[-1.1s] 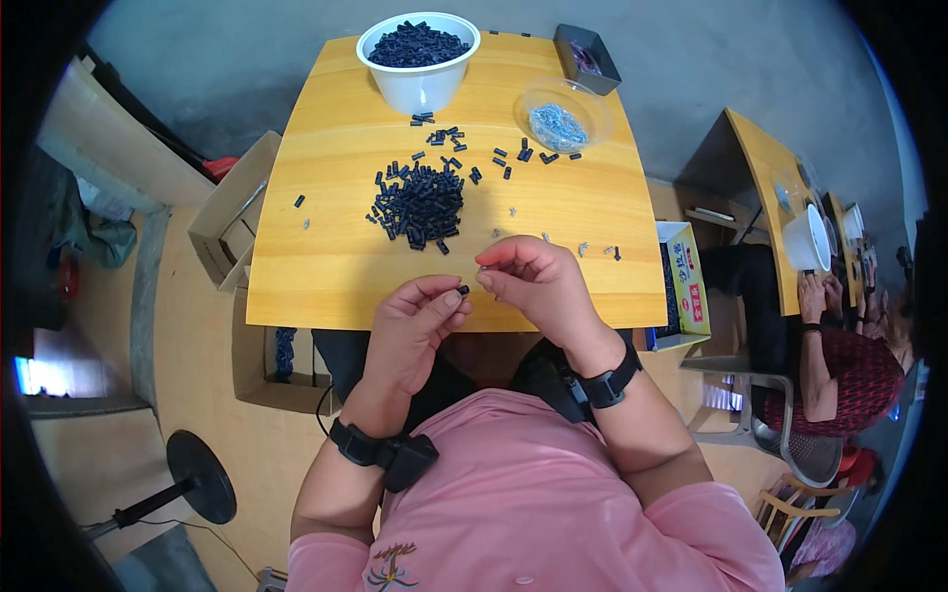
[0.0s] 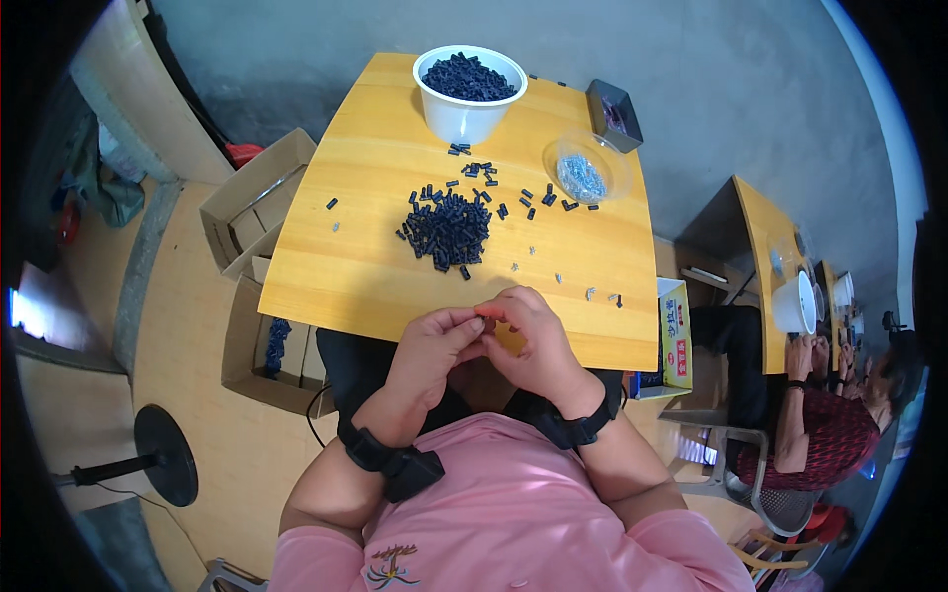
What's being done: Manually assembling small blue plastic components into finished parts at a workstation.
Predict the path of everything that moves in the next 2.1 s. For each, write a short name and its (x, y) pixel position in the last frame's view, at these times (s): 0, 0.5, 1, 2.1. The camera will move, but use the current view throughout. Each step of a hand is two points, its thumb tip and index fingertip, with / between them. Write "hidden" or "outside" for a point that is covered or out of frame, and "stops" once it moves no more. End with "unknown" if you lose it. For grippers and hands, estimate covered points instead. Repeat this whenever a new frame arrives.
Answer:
small dark blue plastic piece: hidden hidden (481, 255) (475, 307)
left hand: (478, 318)/(488, 316) (467, 318)/(479, 319) (454, 314)/(463, 315) (459, 303)/(466, 297)
right hand: (488, 333)/(489, 314) (479, 331)/(478, 313) (492, 260)/(492, 260) (483, 315)/(486, 303)

